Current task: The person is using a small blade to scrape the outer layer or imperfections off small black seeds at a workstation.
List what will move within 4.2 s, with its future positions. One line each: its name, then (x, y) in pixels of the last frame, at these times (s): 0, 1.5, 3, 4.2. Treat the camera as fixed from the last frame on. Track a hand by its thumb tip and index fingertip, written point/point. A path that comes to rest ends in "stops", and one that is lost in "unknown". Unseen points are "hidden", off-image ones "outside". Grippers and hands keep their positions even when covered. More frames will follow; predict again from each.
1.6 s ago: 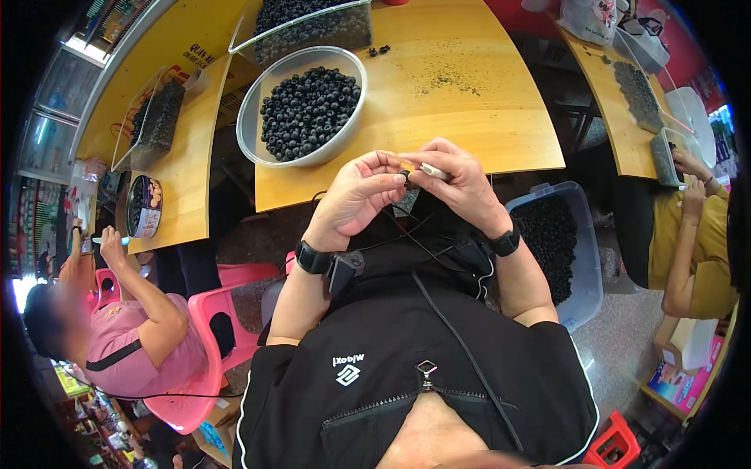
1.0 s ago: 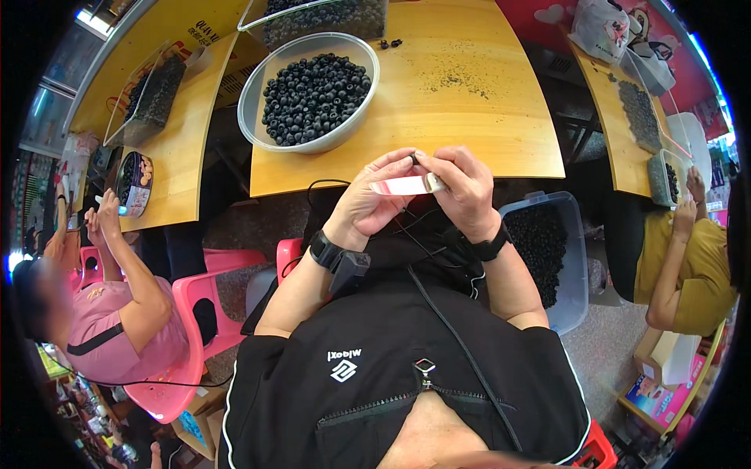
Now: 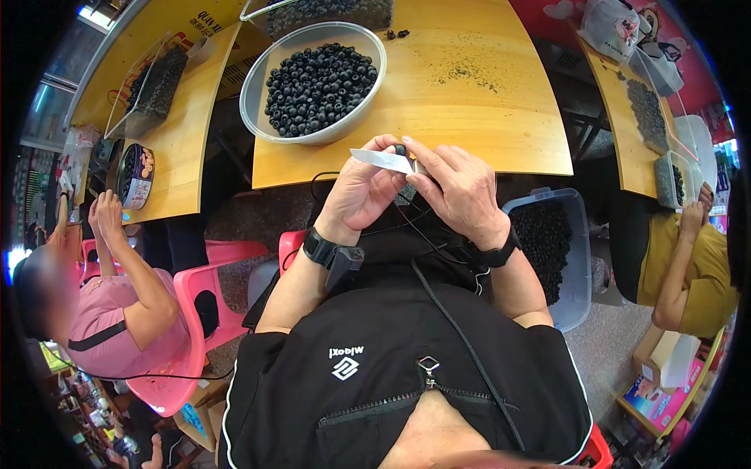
small paring knife: (397, 163) (405, 177) (389, 175) (442, 119)
small black seed: (400, 150) (404, 164) (393, 161) (373, 175)
left hand: (379, 147)/(393, 140) (389, 154)/(402, 153) (379, 157)/(383, 149) (357, 168)/(374, 158)
right hand: (412, 177)/(409, 138) (421, 174)/(408, 156) (406, 187)/(399, 147) (453, 132)/(453, 114)

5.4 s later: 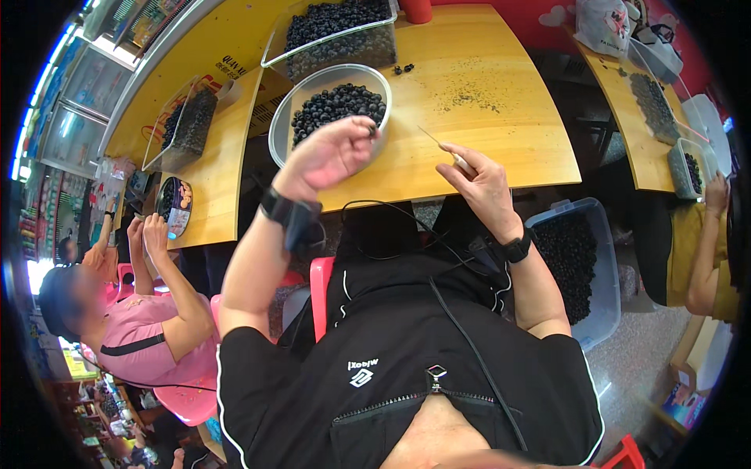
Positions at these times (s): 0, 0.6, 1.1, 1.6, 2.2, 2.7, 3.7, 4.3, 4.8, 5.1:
small paring knife: (448, 150) (427, 188) (430, 184) (432, 169) (414, 205) (413, 212) (404, 195) (415, 173) (401, 201) (409, 207)
small black seed: (373, 130) (424, 178) (419, 189) (415, 192) (416, 186) (412, 182) (406, 183) (413, 196) (413, 191) (413, 188)
left hand: (361, 128)/(370, 123) (410, 176)/(420, 172) (411, 190)/(418, 178) (406, 193)/(413, 185) (405, 184)/(410, 181) (400, 185)/(406, 178) (388, 185)/(399, 176) (407, 195)/(419, 185) (398, 192)/(403, 187) (400, 187)/(405, 185)
right hand: (446, 168)/(445, 151) (434, 187)/(427, 171) (430, 193)/(425, 182) (428, 192)/(430, 180) (434, 196)/(422, 181) (429, 202)/(423, 186) (419, 205)/(414, 170) (423, 188)/(428, 162) (423, 202)/(418, 187) (429, 197)/(426, 190)

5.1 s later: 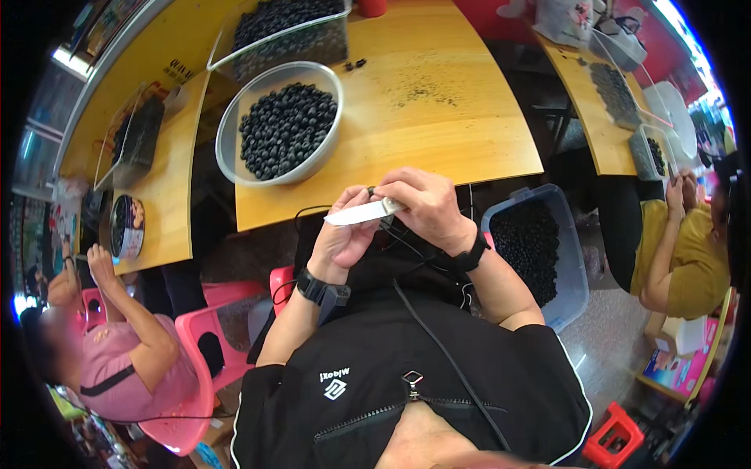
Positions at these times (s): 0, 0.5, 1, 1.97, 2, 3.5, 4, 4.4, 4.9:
small paring knife: (368, 211) (370, 209) (370, 212) (362, 207) (361, 206) (387, 157) (394, 150) (396, 143) (392, 176)
left hand: (356, 191)/(362, 188) (355, 189)/(364, 184) (361, 191)/(369, 182) (346, 188)/(354, 180) (346, 189)/(355, 181) (214, 1)/(220, 13) (315, 117)/(317, 108) (312, 109)/(311, 105) (371, 173)/(375, 167)
right hand: (388, 199)/(385, 193) (392, 200)/(380, 187) (392, 203)/(378, 186) (379, 211)/(371, 178) (378, 211)/(370, 178) (401, 168)/(402, 152) (406, 162)/(408, 148) (409, 158)/(410, 146) (391, 189)/(386, 165)

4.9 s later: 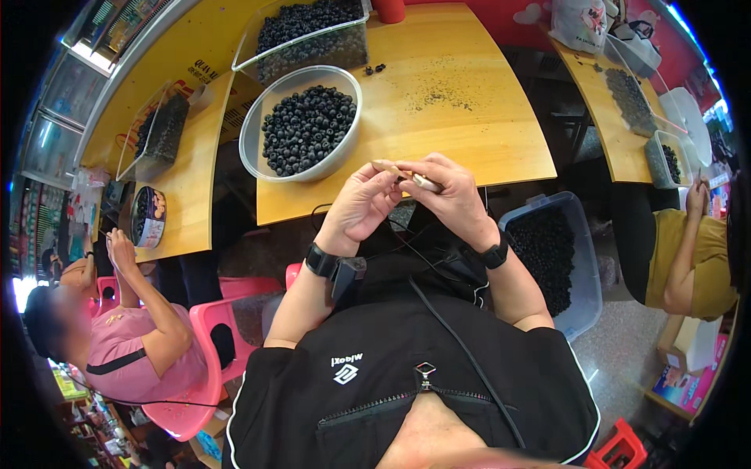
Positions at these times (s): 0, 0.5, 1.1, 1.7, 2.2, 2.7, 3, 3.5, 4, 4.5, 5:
small paring knife: (407, 175) (415, 168) (410, 171) (411, 176) (402, 187) (380, 206) (359, 215) (364, 206) (366, 202) (365, 204) (381, 207)
small black seed: (400, 179) (407, 173) (401, 174) (404, 174) (407, 174) (360, 189) (359, 188) (372, 192) (371, 192) (368, 193) (379, 191)
left hand: (388, 172)/(392, 166) (384, 180)/(392, 174) (356, 252)/(358, 240) (394, 183)/(398, 176) (395, 178)/(400, 174) (351, 191)/(354, 184) (348, 189)/(355, 180) (354, 191)/(369, 184) (349, 192)/(365, 183) (349, 193)/(363, 185) (363, 191)/(373, 183)
right hand: (407, 188)/(401, 164) (412, 181)/(412, 164) (405, 182)/(406, 167) (416, 182)/(411, 168) (421, 184)/(419, 169) (395, 218)/(387, 183) (383, 221)/(368, 185) (384, 215)/(375, 182) (386, 210)/(376, 184) (387, 209)/(377, 182) (396, 205)/(386, 184)

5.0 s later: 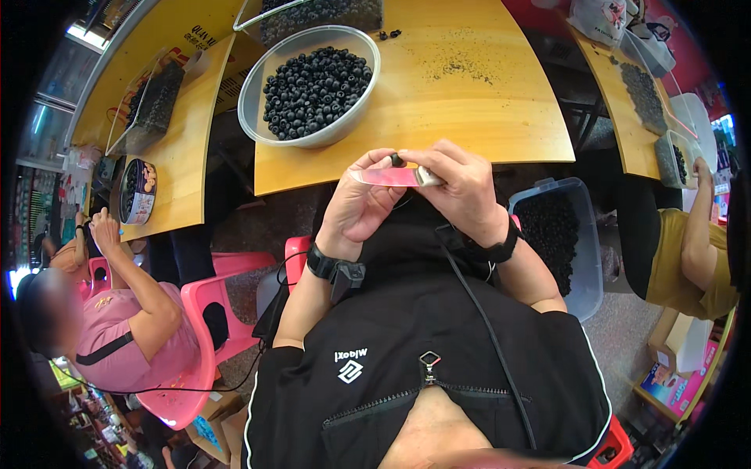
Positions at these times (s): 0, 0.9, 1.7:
small paring knife: (399, 177) (393, 174) (388, 190)

